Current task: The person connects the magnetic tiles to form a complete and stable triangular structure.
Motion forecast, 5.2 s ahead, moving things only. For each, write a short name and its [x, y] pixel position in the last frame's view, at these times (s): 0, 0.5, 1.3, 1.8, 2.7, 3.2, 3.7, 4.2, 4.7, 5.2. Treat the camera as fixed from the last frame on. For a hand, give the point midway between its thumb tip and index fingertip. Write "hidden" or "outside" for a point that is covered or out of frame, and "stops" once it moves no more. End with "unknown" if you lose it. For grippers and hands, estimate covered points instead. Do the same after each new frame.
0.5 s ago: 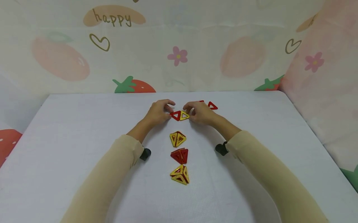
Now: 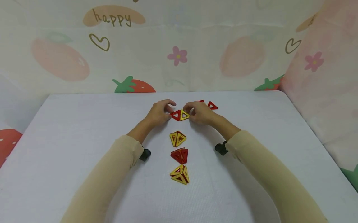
red and yellow triangular magnetic tile: [201, 102] [201, 102] [201, 102] [201, 102] [201, 102] [201, 102] [201, 102] [199, 104] [198, 106] [196, 107]
right hand: [184, 114] [184, 114] [184, 114] [184, 115] [183, 115] [188, 107] [199, 101] [198, 103] [197, 105] [196, 106]

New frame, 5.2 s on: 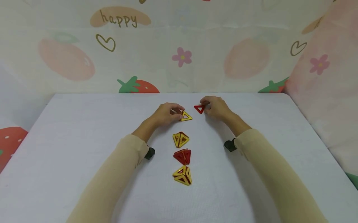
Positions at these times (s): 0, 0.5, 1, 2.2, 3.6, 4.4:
red and yellow triangular magnetic tile: [200, 108] [198, 110] [197, 112] [191, 114] [189, 113] [186, 114]
right hand: [199, 107] [196, 109] [194, 110] [191, 111] [187, 109] [185, 114]

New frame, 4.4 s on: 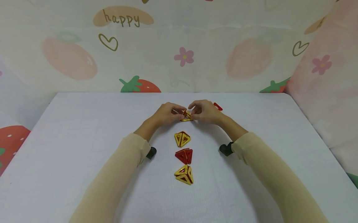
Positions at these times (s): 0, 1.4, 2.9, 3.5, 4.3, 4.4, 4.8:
red and yellow triangular magnetic tile: [218, 107] [218, 107] [218, 107] [215, 108] [210, 110] [209, 111] [206, 112]
right hand: [187, 114] [187, 112] [215, 103] [214, 105] [209, 108] [208, 108] [204, 109]

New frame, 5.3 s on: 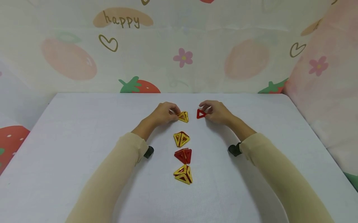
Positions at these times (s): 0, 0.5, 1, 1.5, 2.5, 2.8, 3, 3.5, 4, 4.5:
red and yellow triangular magnetic tile: [201, 114] [196, 115] [195, 116] [194, 116] [191, 116] [191, 117] [191, 116] [191, 116] [189, 115] [187, 117]
right hand: [199, 111] [194, 113] [193, 113] [192, 113] [191, 113] [191, 113] [191, 113] [191, 113] [187, 111] [184, 112]

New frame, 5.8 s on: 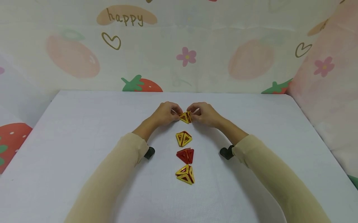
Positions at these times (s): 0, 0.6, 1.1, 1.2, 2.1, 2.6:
red and yellow triangular magnetic tile: [184, 118] [183, 121] [182, 124] [182, 124] [182, 126] [182, 127]
red and yellow triangular magnetic tile: [186, 113] [185, 116] [184, 119] [184, 119] [184, 121] [184, 122]
red and yellow triangular magnetic tile: [189, 117] [188, 120] [188, 122] [187, 123] stops
left hand: [179, 116] [179, 117] [178, 120] [178, 120] [178, 123] [178, 123]
right hand: [187, 114] [187, 117] [186, 119] [186, 120] [186, 122] [186, 123]

